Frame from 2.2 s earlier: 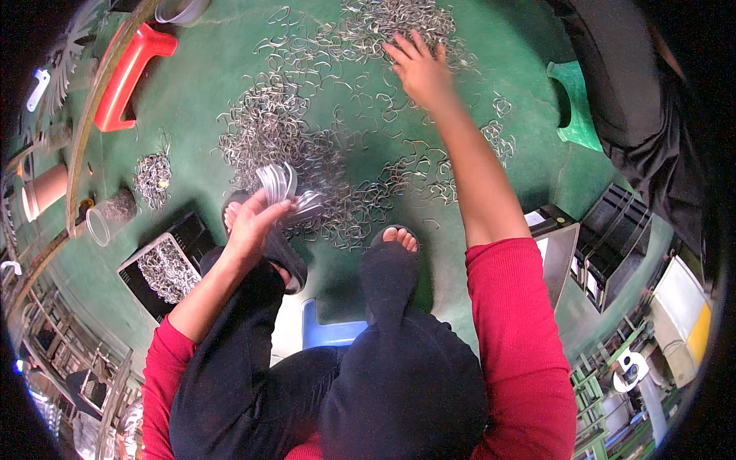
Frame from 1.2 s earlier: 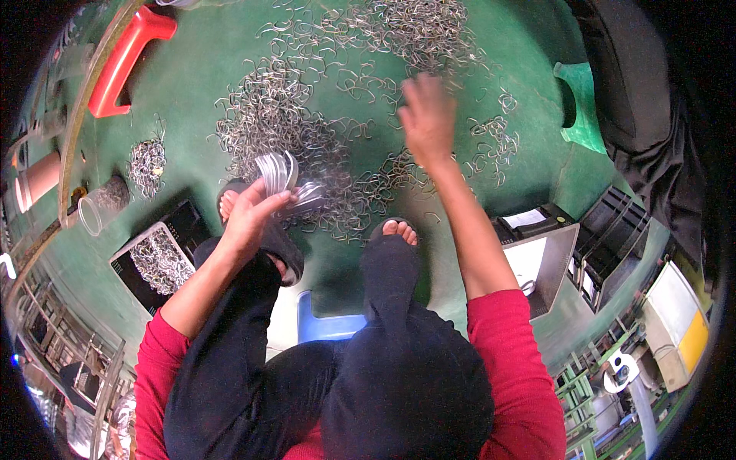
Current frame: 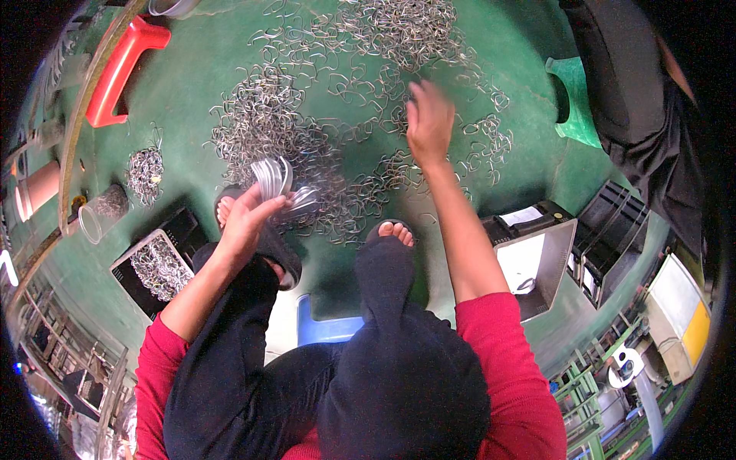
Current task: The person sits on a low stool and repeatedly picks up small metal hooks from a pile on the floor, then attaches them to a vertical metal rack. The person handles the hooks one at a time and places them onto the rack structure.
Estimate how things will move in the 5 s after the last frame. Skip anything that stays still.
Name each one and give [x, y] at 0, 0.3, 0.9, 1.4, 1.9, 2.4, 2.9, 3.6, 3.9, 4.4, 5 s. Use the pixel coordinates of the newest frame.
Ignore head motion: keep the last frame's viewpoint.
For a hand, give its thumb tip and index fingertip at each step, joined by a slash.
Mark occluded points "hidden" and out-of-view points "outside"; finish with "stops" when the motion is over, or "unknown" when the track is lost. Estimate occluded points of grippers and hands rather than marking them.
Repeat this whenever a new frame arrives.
bunch of silver metal brackets: [279, 184] [280, 184] [281, 182] [281, 183] [281, 183] [281, 183] [293, 191] [294, 189] [244, 146] [208, 133] [195, 134]
small metal hook: hidden hidden hidden hidden hidden [412, 137] [368, 160] [360, 157] [363, 151] [298, 147] hidden
angled silver metal bracket: hidden hidden hidden hidden hidden hidden [322, 185] [341, 178] [362, 108] [299, 117] [290, 115]
left hand: [281, 199]/[284, 183] [280, 198]/[283, 182] [281, 199]/[286, 182] [280, 197]/[285, 182] [281, 197]/[286, 182] [287, 203]/[287, 186] [300, 214]/[302, 193] [297, 215]/[302, 195] [256, 167]/[255, 146] [228, 155]/[216, 133] [215, 162]/[204, 139]
right hand: [404, 107]/[412, 83] [437, 93]/[434, 77] [407, 155]/[394, 132] [435, 76]/[423, 60] [429, 116]/[430, 115] [414, 119]/[419, 119] [372, 164]/[382, 151] [365, 170]/[384, 158] [368, 158]/[389, 151] [308, 148]/[320, 140] [336, 108]/[340, 102]

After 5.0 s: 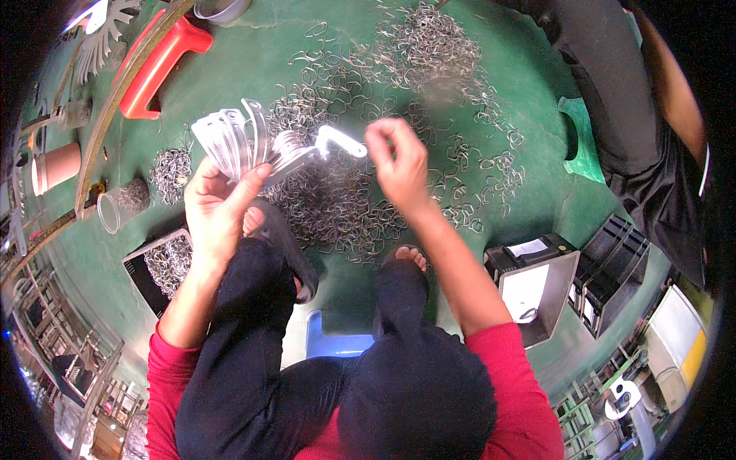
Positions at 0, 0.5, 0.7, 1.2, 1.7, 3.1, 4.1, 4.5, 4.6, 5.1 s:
bunch of silver metal brackets: [245, 143] [238, 146] [243, 147] [269, 152] [283, 172] [172, 169] [162, 169] [153, 170] [149, 169] [145, 171]
small metal hook: hidden hidden hidden hidden hidden hidden [263, 164] [247, 160] [248, 162] [237, 162]
angled silver metal bracket: [336, 139] [332, 139] [330, 142] [344, 150] [319, 158] [299, 135] [291, 134] [284, 140] [287, 137] [276, 130]
small metal hook: hidden hidden hidden [314, 102] [334, 102] [338, 140] [329, 151] [316, 138] [324, 139] [305, 152]
angled silver metal bracket: [256, 124] [247, 128] [259, 132] [296, 137] [337, 165] [352, 134] [349, 138] [336, 131] [342, 132] [326, 141]
left hand: [261, 172]/[253, 149] [255, 172]/[246, 151] [260, 179]/[254, 155] [287, 185]/[282, 157] [303, 208]/[301, 184] [192, 209]/[176, 173] [161, 201]/[150, 172] [149, 200]/[140, 173] [146, 200]/[137, 174] [138, 201]/[130, 176]
right hand: [372, 136]/[375, 131] [396, 80]/[409, 83] [395, 76]/[405, 81] [319, 100]/[328, 106] [338, 124]/[343, 125] [379, 147]/[391, 123] [410, 175]/[423, 144] [447, 133]/[455, 118] [458, 122]/[464, 109] [444, 158]/[439, 140]

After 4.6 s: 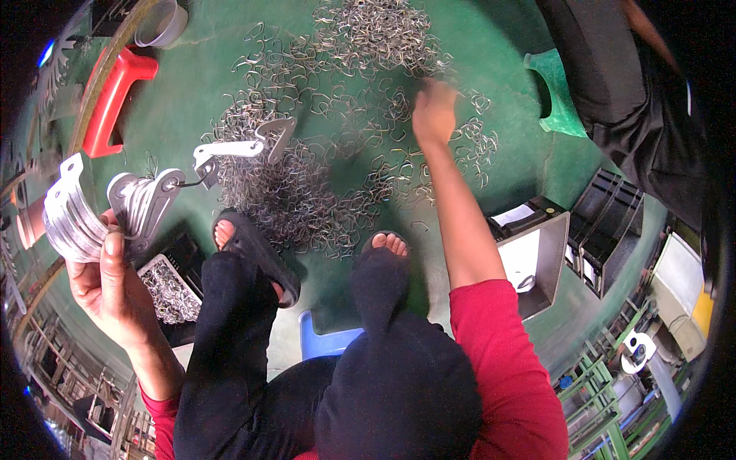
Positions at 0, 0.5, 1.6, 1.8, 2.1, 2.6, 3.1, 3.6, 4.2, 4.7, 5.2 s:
bunch of silver metal brackets: [103, 212] [102, 213] [97, 214] [96, 213] [95, 213] [97, 213] [110, 206] [139, 193] [160, 218] [13, 211] hidden
angled silver metal bracket: [224, 149] [214, 145] [210, 151] [218, 150] [215, 150] [218, 136] [205, 150] [207, 155] [132, 192] [57, 248] [84, 183]
small metal hook: [261, 144] [247, 160] [246, 149] [255, 144] [252, 149] [247, 162] hidden hidden hidden hidden hidden
angled silver metal bracket: [278, 132] [266, 144] [264, 136] [277, 134] [269, 139] [271, 140] [240, 156] hidden hidden hidden hidden
small metal hook: hidden hidden hidden hidden hidden hidden [361, 101] [254, 99] [119, 140] hidden hidden
angled silver metal bracket: hidden hidden hidden hidden hidden hidden [103, 178] [156, 161] [187, 188] [42, 316] hidden
left hand: [105, 242]/[95, 218] [100, 243]/[90, 221] [95, 245]/[81, 223] [95, 247]/[80, 224] [93, 247]/[81, 223] [100, 244]/[86, 220] [137, 234]/[111, 206] [179, 223]/[159, 198] [192, 244]/[174, 222] unknown
right hand: [417, 96]/[421, 82] [408, 135]/[398, 118] [380, 100]/[369, 89] [378, 112]/[367, 104] [385, 131]/[372, 121] [349, 128]/[354, 122] [364, 109]/[364, 105] [267, 87]/[283, 62] [98, 115]/[128, 61] unknown

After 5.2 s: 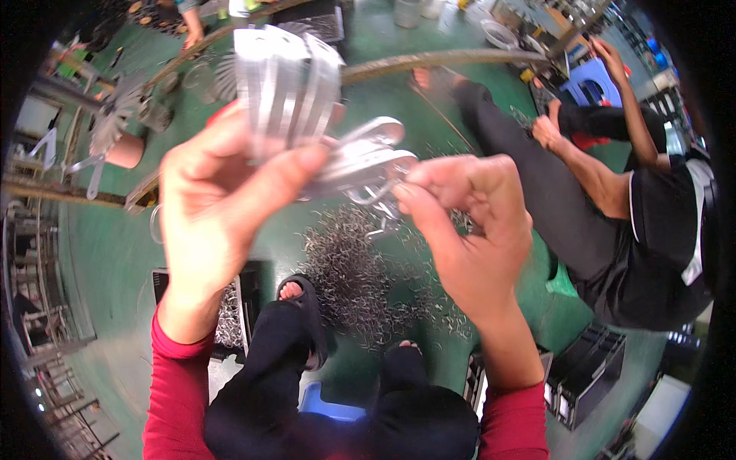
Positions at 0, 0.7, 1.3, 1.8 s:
bunch of silver metal brackets: [308, 115] [82, 154] [91, 154] [87, 157]
small metal hook: hidden [125, 183] [135, 178] [124, 162]
angled silver metal bracket: [258, 184] [222, 164] [250, 154] [221, 163]
small metal hook: hidden [246, 210] [273, 202] [251, 200]
angled silver metal bracket: hidden [305, 221] [340, 223] [306, 214]
angled silver metal bracket: [368, 195] [288, 195] [318, 198] [292, 187]
left hand: [306, 159]/[308, 134] [69, 186]/[73, 169] [75, 188]/[79, 171] [74, 195]/[77, 177]
right hand: [403, 189]/[445, 181] [453, 215]/[482, 203] [464, 220]/[468, 209] [464, 237]/[469, 225]

